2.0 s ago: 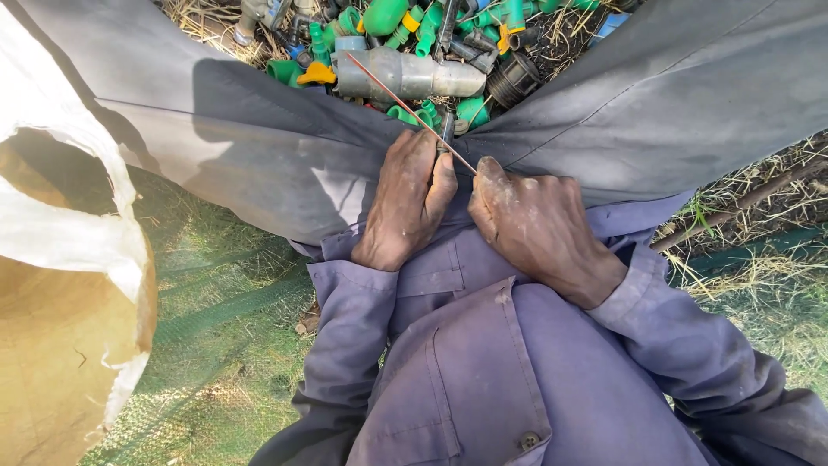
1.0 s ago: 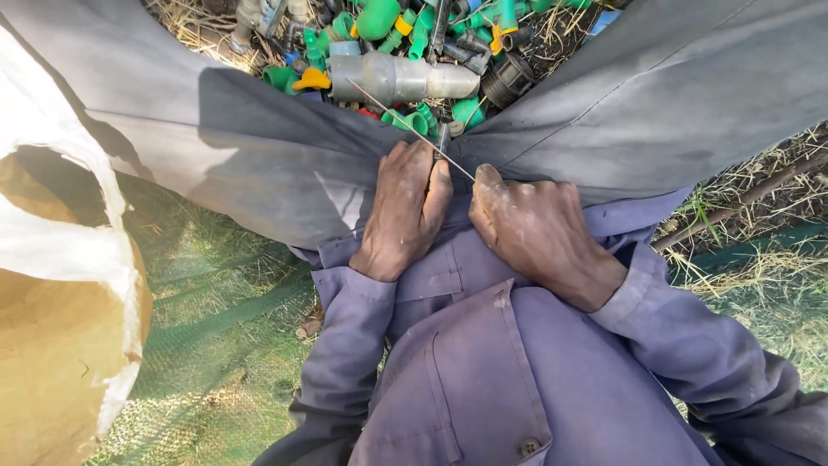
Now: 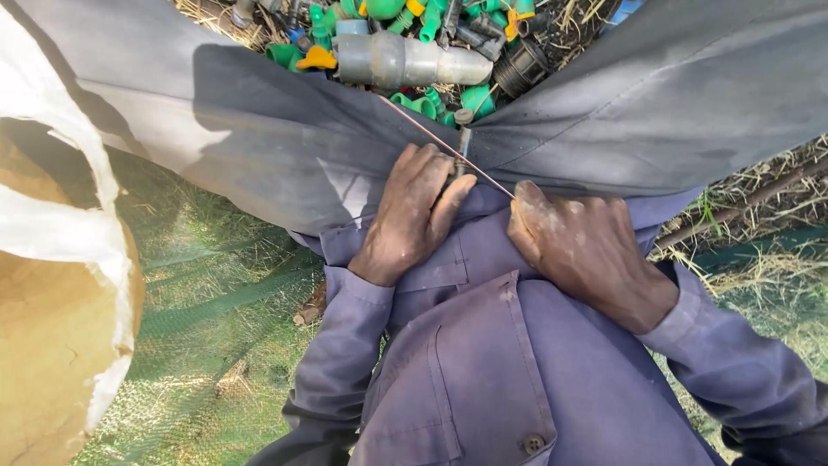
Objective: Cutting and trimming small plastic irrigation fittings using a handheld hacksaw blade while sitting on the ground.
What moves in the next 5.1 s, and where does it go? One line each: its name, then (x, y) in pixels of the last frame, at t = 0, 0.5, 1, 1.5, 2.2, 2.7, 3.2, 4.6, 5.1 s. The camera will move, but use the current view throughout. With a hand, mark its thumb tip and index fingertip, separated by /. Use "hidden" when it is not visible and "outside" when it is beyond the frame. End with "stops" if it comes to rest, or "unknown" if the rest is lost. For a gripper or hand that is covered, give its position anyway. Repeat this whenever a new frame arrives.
orange hacksaw blade: (458, 155) (465, 169) (459, 167) (464, 171) (471, 181) (469, 187) (478, 186) (516, 132) (475, 179)
small black plastic elbow fitting: (462, 155) (476, 176) (486, 187) (482, 184) (491, 190) (485, 189) (502, 195) (513, 200) (505, 203)
left hand: (477, 184)/(459, 177) (491, 205)/(471, 194) (500, 219)/(481, 200) (504, 209)/(483, 199) (495, 226)/(495, 191) (490, 223)/(486, 200) (505, 229)/(505, 204) (523, 230)/(510, 211) (512, 234)/(512, 203)
right hand: (513, 211)/(537, 214) (521, 229)/(539, 216) (516, 226)/(533, 214) (523, 222)/(536, 222) (541, 227)/(544, 211) (541, 235)/(545, 214) (547, 242)/(551, 219) (565, 215)/(569, 231) (541, 235)/(551, 232)

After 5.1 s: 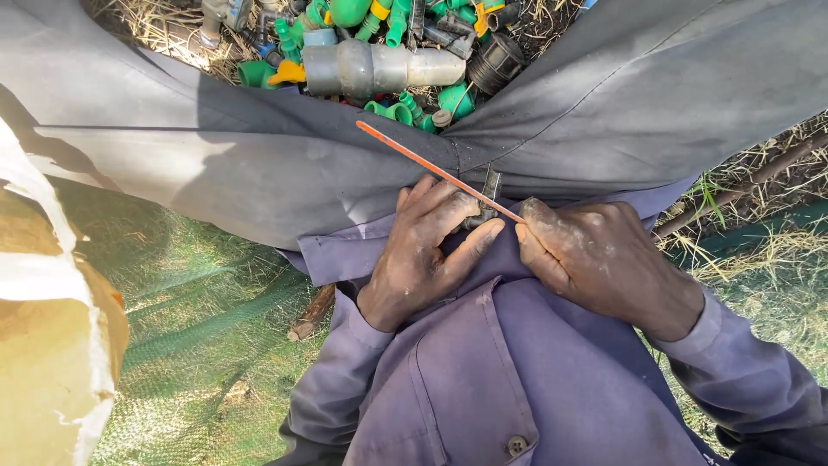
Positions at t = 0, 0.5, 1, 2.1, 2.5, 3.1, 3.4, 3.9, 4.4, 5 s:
orange hacksaw blade: (458, 183) (469, 186) (463, 177) (469, 170) (472, 151) (466, 181) (464, 179) (470, 168) (476, 156) (521, 99)
small black plastic elbow fitting: (486, 206) (485, 201) (476, 195) (473, 189) (477, 194) (486, 198) (473, 191) (504, 207) (498, 197) (505, 213)
left hand: (495, 237)/(493, 205) (498, 232)/(490, 211) (489, 222)/(474, 207) (494, 209)/(470, 200) (496, 216)/(477, 210) (503, 224)/(483, 221) (490, 222)/(474, 207) (508, 234)/(500, 218) (505, 222)/(491, 202) (516, 243)/(501, 226)
right hand: (527, 236)/(537, 232) (541, 238)/(553, 228) (522, 232)/(533, 234) (521, 219)/(540, 253) (531, 217)/(545, 240) (527, 234)/(553, 240) (530, 227)/(537, 218) (527, 235)/(540, 244) (514, 229)/(521, 242) (514, 185)/(535, 190)

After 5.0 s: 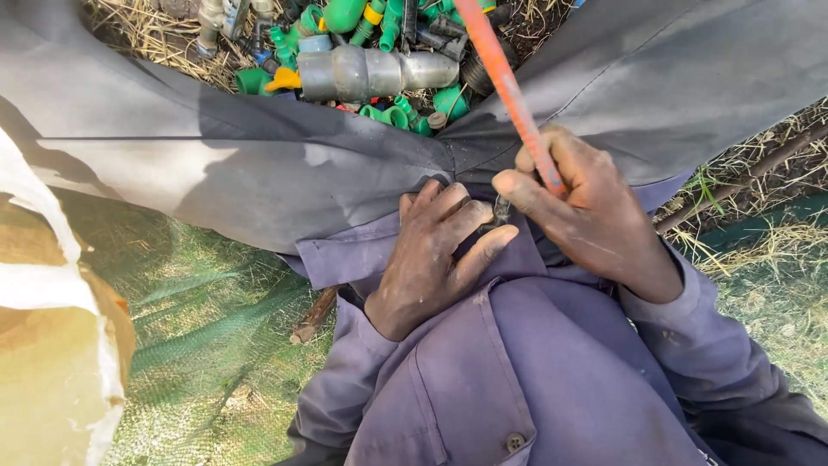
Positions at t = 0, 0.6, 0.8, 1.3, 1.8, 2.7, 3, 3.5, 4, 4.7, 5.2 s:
orange hacksaw blade: (512, 98) (476, 113) (494, 102) (522, 95) (539, 97) (460, 91) (445, 142) (437, 139) (442, 148) (445, 151) (455, 146)
small black plastic elbow fitting: (499, 212) (490, 214) (497, 214) (497, 201) (471, 192) (433, 167) (439, 168) (440, 162) (433, 162) (441, 161) (459, 174)
left hand: (511, 242)/(496, 225) (487, 231)/(488, 227) (492, 225)/(487, 238) (496, 219)/(485, 209) (493, 205)/(441, 144) (437, 169)/(422, 177) (435, 161)/(418, 175) (447, 163)/(425, 172) (438, 157)/(428, 172) (436, 158)/(426, 173) (449, 171)/(445, 182)
right hand: (507, 184)/(529, 189) (491, 202)/(512, 192) (499, 193)/(517, 187) (505, 182)/(527, 185) (511, 163)/(532, 167) (503, 166)/(512, 189) (506, 207)/(509, 207) (495, 201)/(505, 183) (490, 200)/(513, 209) (495, 210)/(515, 213) (497, 188)/(508, 223)

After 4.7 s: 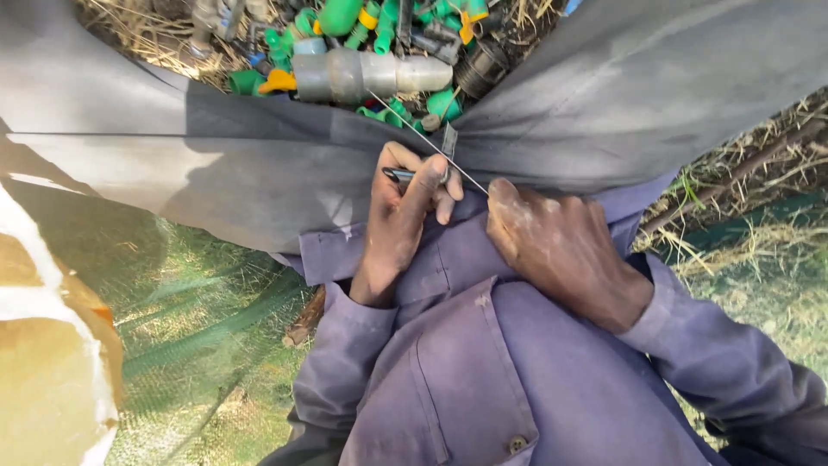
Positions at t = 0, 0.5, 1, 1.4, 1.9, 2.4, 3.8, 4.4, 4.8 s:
orange hacksaw blade: (442, 154) (454, 149) (484, 117) (499, 108) (482, 114) (494, 109) (448, 149) (427, 146) (426, 146)
small black plastic elbow fitting: (440, 163) (458, 176) (454, 195) (470, 196) (448, 185) (460, 188) (449, 176) (436, 172) (437, 170)
left hand: (435, 160)/(425, 175) (448, 172)/(444, 184) (477, 202)/(443, 195) (493, 207)/(469, 183) (457, 178)/(433, 171) (418, 175)/(448, 163) (441, 175)/(472, 153) (428, 168)/(450, 153) (426, 165)/(447, 152)
right hand: (492, 212)/(511, 215) (495, 189)/(506, 223) (477, 162)/(507, 183) (492, 157)/(505, 176) (467, 163)/(483, 175) (487, 164)/(494, 172) (500, 213)/(511, 197) (481, 201)/(497, 204) (470, 199)/(496, 202)

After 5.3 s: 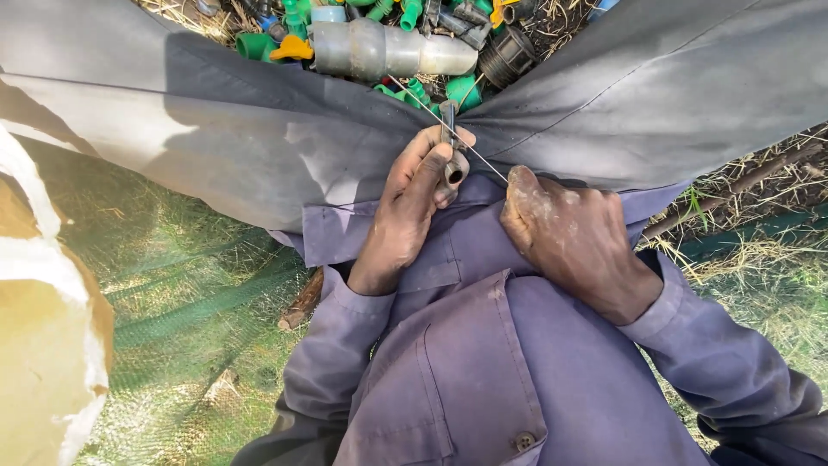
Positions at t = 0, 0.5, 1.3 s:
right hand: (506, 201)/(529, 202) (494, 193)/(521, 199) (494, 191)/(512, 193)

